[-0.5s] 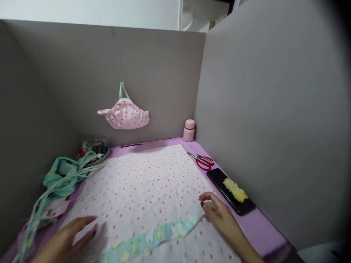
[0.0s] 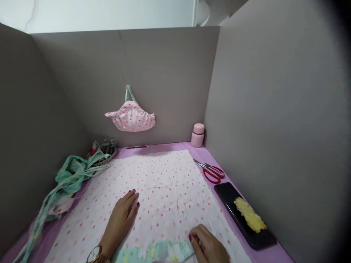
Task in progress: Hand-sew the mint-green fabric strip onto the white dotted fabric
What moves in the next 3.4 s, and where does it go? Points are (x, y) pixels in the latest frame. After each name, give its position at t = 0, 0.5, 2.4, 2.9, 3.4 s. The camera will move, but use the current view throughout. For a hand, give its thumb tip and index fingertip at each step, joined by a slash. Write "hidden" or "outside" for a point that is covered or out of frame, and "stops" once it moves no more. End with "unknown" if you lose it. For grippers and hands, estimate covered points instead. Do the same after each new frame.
mint-green floral fabric strip: (151, 252) outside (132, 246) outside (101, 261)
left hand: (137, 204)/(139, 195) (133, 214)/(137, 203) unknown
right hand: (193, 237)/(190, 244) (205, 237)/(202, 233) (204, 235)/(207, 225) outside/(191, 242) (196, 239)/(200, 255)

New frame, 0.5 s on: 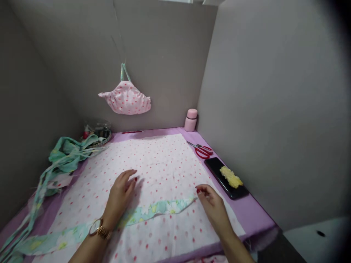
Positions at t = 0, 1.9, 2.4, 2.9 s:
mint-green floral fabric strip: (123, 221) (137, 204) (137, 217) (111, 217)
right hand: (198, 191)/(195, 190) (197, 190)/(199, 184) (197, 213)/(187, 196) (191, 193)/(194, 204)

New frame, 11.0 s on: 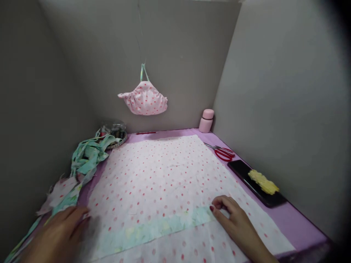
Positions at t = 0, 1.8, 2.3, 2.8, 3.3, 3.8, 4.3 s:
mint-green floral fabric strip: (140, 235) (115, 242) stops
sewing needle with thread: hidden (164, 198) (164, 200) (161, 203) (161, 207) stops
left hand: (89, 215)/(93, 213) (158, 222)/(165, 220) (160, 206)/(164, 207) (161, 197)/(161, 205) (160, 207)/(161, 215) (160, 209)/(155, 219) (159, 208)/(154, 215)
right hand: (213, 206)/(214, 208) (164, 195)/(166, 202) (164, 198)/(166, 205) (163, 204)/(164, 214) (164, 208)/(163, 215) (163, 204)/(164, 211) (164, 204)/(166, 208)

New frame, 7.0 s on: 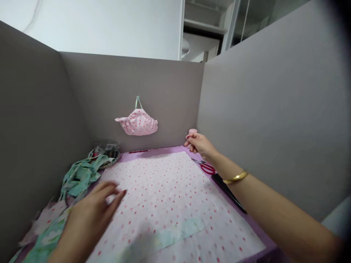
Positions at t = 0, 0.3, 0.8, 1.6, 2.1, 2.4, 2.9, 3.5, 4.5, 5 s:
sewing needle with thread: (186, 138) (173, 149) (189, 173) (207, 201) (207, 202) stops
left hand: (123, 197)/(123, 197) (180, 166)/(181, 161) (132, 173)/(132, 175) (170, 197)/(173, 183) (191, 221)/(192, 223) (190, 222)/(193, 228) (194, 229)/(196, 231) (193, 233)/(195, 234) (192, 230)/(197, 235) (191, 226)/(195, 229)
right hand: (185, 138)/(186, 139) (177, 147)/(179, 149) unknown

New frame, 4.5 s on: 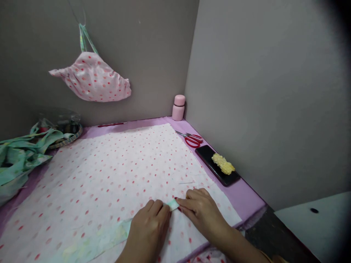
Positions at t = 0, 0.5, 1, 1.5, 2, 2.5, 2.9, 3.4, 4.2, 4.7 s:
mint-green floral fabric strip: (110, 238) (110, 239) (110, 238) (106, 240) (109, 236) (109, 238) (109, 239) (108, 239) (110, 238) (112, 229)
left hand: (164, 213)/(169, 217) (164, 208)/(168, 210) (164, 210)/(171, 209) (158, 210)/(164, 213) (164, 214)/(170, 217) (161, 215)/(170, 210) (165, 211)/(171, 211) (163, 206)/(167, 213) (162, 206)/(166, 207) (162, 208)/(168, 211)

